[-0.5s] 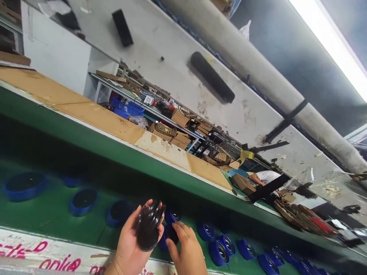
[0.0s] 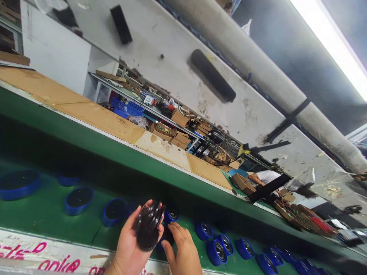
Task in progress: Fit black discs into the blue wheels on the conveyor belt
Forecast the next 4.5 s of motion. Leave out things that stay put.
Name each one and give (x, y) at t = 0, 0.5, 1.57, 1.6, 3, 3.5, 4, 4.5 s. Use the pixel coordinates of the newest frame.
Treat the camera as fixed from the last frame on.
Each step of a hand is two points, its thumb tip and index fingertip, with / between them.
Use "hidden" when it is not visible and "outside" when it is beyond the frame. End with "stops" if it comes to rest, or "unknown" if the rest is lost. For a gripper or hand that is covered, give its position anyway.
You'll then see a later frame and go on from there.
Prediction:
stack of black discs: (149, 226) (153, 231) (153, 229) (153, 229) (130, 206) (131, 207) (135, 210) (144, 219)
black disc: (168, 234) (142, 228) stops
black disc: hidden hidden (177, 216) (177, 216) (163, 214) (158, 210) hidden hidden
left hand: (145, 210)/(150, 202) (151, 210)/(156, 206) (150, 210)/(154, 204) (151, 210)/(154, 204) (123, 195)/(128, 189) (123, 196)/(128, 189) (129, 196)/(134, 190) (141, 201)/(146, 195)
right hand: (166, 242)/(168, 225) (175, 233)/(176, 217) (181, 223)/(182, 208) (182, 222)/(183, 207) (158, 213)/(161, 209) (155, 212)/(158, 199) (161, 207)/(161, 197) (154, 227)/(162, 204)

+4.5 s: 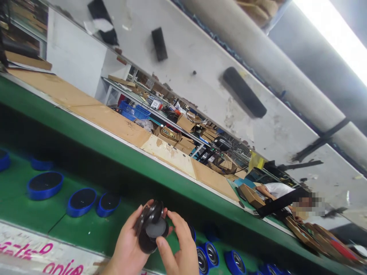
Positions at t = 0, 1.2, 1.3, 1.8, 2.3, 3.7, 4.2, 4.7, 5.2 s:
stack of black discs: (149, 228) (150, 227) (150, 228) (150, 228) (150, 228) (158, 248) (154, 232) (151, 229) (151, 229)
black disc: (156, 228) (186, 221) (185, 222) (180, 226) (177, 225) hidden hidden hidden hidden
black disc: hidden hidden hidden hidden hidden (162, 234) (188, 225) (173, 247) (168, 247)
left hand: (147, 208)/(152, 202) (146, 207)/(150, 201) (147, 208)/(150, 201) (147, 208)/(151, 202) (147, 208)/(151, 202) (162, 219)/(166, 210) (152, 208)/(156, 205) (148, 208)/(152, 203) (148, 209)/(152, 202)
right hand: (160, 238)/(168, 213) (186, 230)/(188, 213) (186, 230)/(190, 216) (184, 237)/(185, 229) (181, 239)/(180, 218) (155, 251)/(162, 220) (184, 237)/(189, 217) (174, 261)/(175, 234) (171, 262)/(170, 235)

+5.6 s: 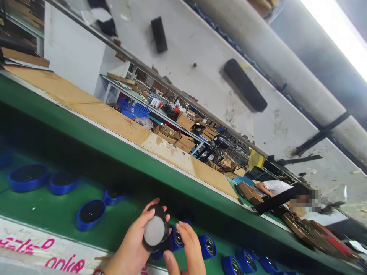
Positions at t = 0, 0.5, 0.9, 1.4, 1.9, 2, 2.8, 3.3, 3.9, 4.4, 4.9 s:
stack of black discs: (156, 231) (156, 238) (158, 250) (157, 252) (144, 219) (144, 219) (153, 247) (153, 253) (165, 259) stops
black disc: hidden (171, 227) (172, 235) (183, 234) (170, 231) (169, 230) hidden hidden (150, 223) stops
black disc: hidden hidden hidden hidden hidden hidden (166, 231) (169, 242) (177, 257) (177, 251) (177, 254)
left hand: (156, 210)/(156, 200) (159, 211)/(163, 208) (168, 227)/(169, 222) (169, 225)/(171, 230) (142, 201)/(147, 197) (143, 202)/(147, 196) (162, 219)/(168, 221) (168, 227)/(172, 226) (177, 266)/(176, 257) (175, 258)/(176, 253) (177, 268)/(182, 259)
right hand: (169, 251)/(177, 227) (165, 239)/(174, 216) (170, 248)/(172, 224) (178, 248)/(182, 221) (171, 241)/(171, 220) (170, 241)/(170, 220) (162, 248)/(167, 214) (166, 260)/(165, 222) unknown

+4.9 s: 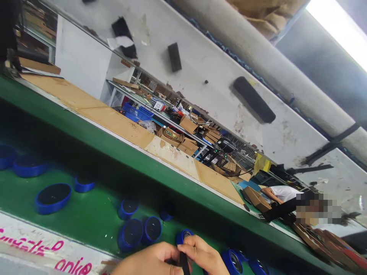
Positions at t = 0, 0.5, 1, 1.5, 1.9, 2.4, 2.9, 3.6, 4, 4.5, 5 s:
stack of black discs: (174, 266) (155, 239) (140, 219) (140, 219) (141, 218) (154, 248) (151, 238) (112, 212) (120, 215) outside outside
black disc: (184, 262) (191, 211) (167, 203) (163, 202) (161, 201) (149, 207) stops
black disc: hidden hidden hidden hidden hidden (167, 223) (169, 232) (148, 217) (149, 216) outside (169, 252)
left hand: outside/(188, 268) (152, 215)/(171, 212) (132, 199)/(149, 191) (134, 199)/(149, 192) (134, 199)/(150, 192) (164, 223)/(171, 231) (160, 214)/(168, 212) (104, 191)/(114, 185) (115, 192)/(123, 186) (163, 270)/(171, 266) (143, 249)/(144, 260)
right hand: outside/(178, 255) (184, 216)/(186, 200) (163, 208)/(165, 196) (158, 208)/(163, 194) (157, 207)/(160, 194) (172, 231)/(168, 203) (191, 238)/(190, 228) (146, 221)/(157, 213) (153, 220)/(151, 223) outside/(153, 263) (158, 258)/(168, 233)

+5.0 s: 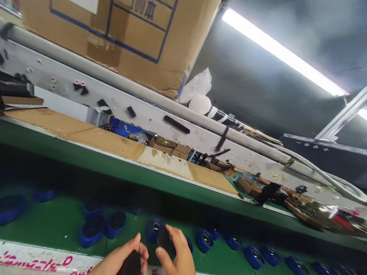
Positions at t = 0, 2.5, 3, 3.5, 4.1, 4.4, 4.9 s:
stack of black discs: (131, 265) (145, 263) stops
black disc: (163, 238) (133, 210) stops
black disc: hidden (164, 233) (156, 227) stops
black disc: hidden hidden hidden (170, 259) (184, 233) (183, 233) (179, 231)
left hand: (142, 241)/(144, 250) (150, 242)/(155, 258) unknown
right hand: (157, 249)/(164, 227) (165, 248)/(169, 228) unknown

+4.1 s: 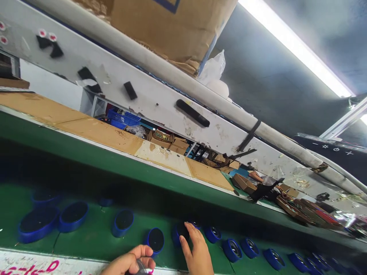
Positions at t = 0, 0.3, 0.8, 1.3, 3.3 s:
black disc: (183, 232) (181, 233) (178, 230) (174, 230) (164, 226)
right hand: (183, 236)/(185, 223) (182, 238)/(183, 224) (179, 238)/(180, 223) (176, 238)/(176, 223) (181, 219)/(184, 212)

